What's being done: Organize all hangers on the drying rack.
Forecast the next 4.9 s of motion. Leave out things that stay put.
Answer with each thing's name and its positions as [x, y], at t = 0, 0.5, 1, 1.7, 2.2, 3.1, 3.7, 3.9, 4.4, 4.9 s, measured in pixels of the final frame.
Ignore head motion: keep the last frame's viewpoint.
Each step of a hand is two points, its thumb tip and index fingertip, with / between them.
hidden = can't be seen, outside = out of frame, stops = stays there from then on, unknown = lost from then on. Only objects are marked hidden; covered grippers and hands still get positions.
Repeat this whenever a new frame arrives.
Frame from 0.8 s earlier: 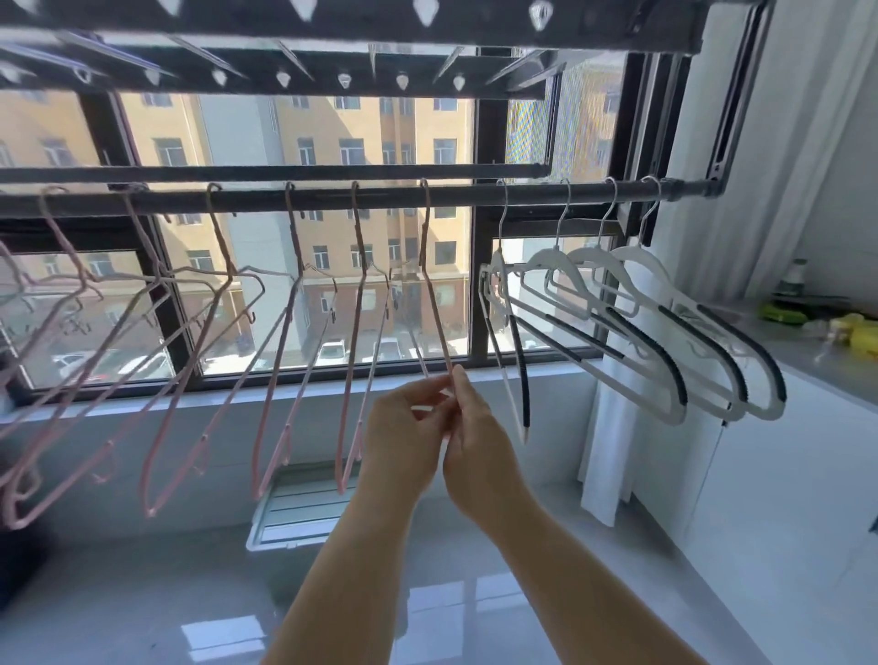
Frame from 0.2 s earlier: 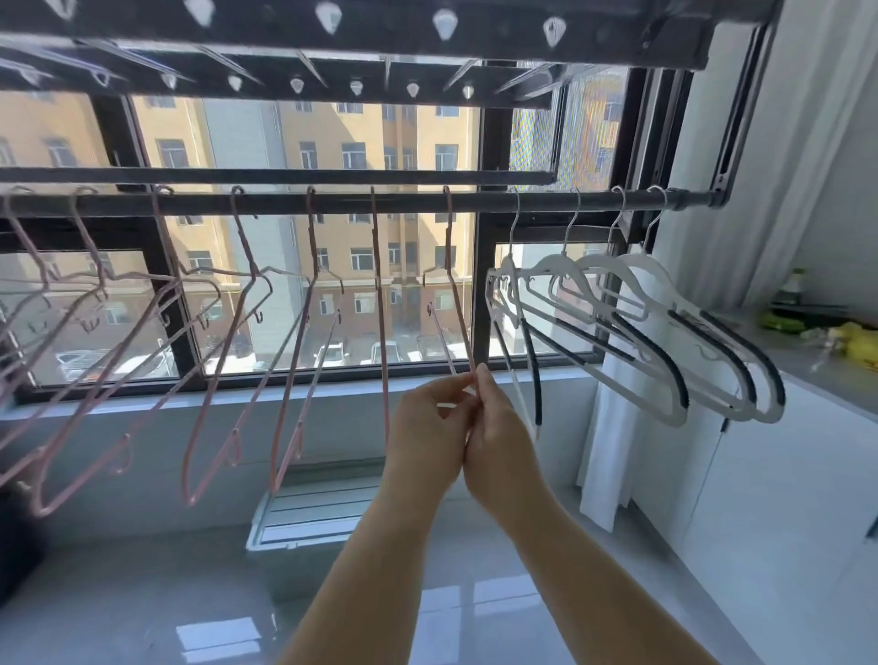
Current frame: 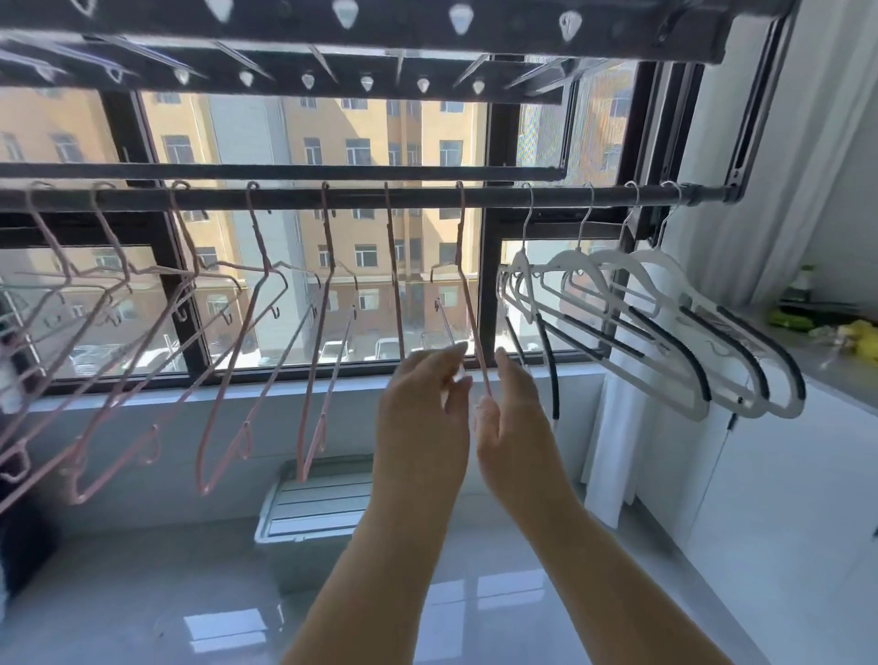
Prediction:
pink wire hanger: [395, 304] [404, 318] [412, 320] [399, 332] [410, 332] stops
pink wire hanger: [167, 340] [167, 340] [167, 340] [167, 340] [167, 340] [188, 334] stops
pink wire hanger: [96, 340] [96, 340] [96, 340] [96, 340] [96, 340] [96, 340] [97, 337] [100, 336] [120, 335] [107, 337]
left hand: [462, 374]/[466, 336] [416, 402]/[411, 368] [428, 399]/[422, 366] [277, 472]/[286, 405] outside/[16, 444] [72, 469]/[83, 453] outside/[3, 446] [7, 480]/[23, 434] [29, 482]/[43, 432] outside
right hand: [482, 389]/[484, 343] [420, 424]/[406, 392] [412, 458]/[406, 416] [404, 482]/[396, 450] [27, 422]/[37, 364] [104, 412]/[93, 390] outside/[21, 401] [12, 429]/outside [39, 422]/[61, 379] outside

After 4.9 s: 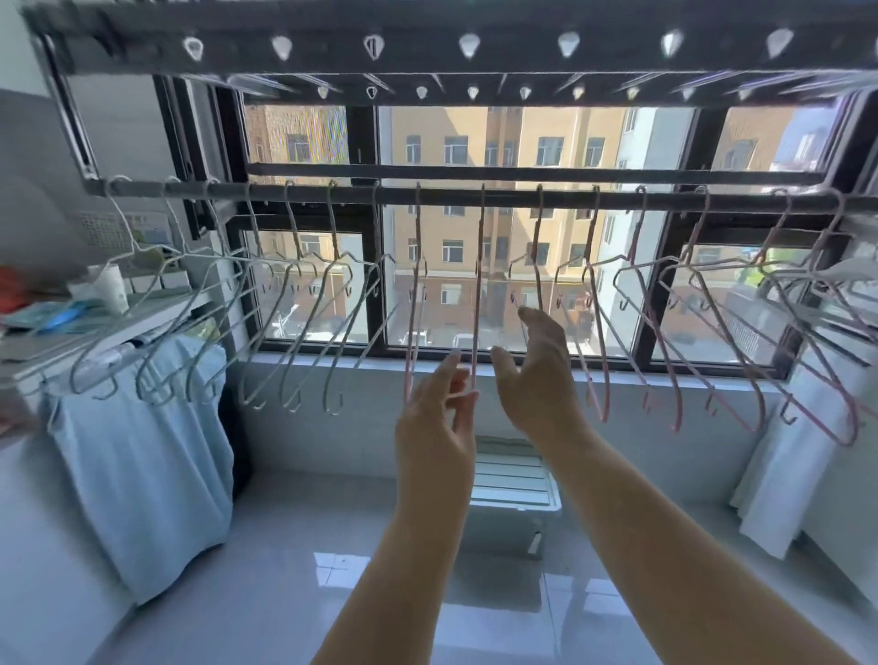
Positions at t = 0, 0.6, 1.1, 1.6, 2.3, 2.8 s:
pink wire hanger: [413, 304] [417, 302] [430, 302] [437, 301] [412, 301] [412, 301]
left hand: [473, 393]/[455, 350] [415, 391]/[403, 364] [418, 398]/[437, 399] [430, 401]/[430, 369] [328, 396]/[343, 384] [344, 397]/[351, 364]
right hand: [498, 343]/[521, 302] [415, 347]/[415, 336] [429, 366]/[422, 334] [427, 353]/[431, 333] [345, 362]/[337, 341] [350, 352]/[350, 337]

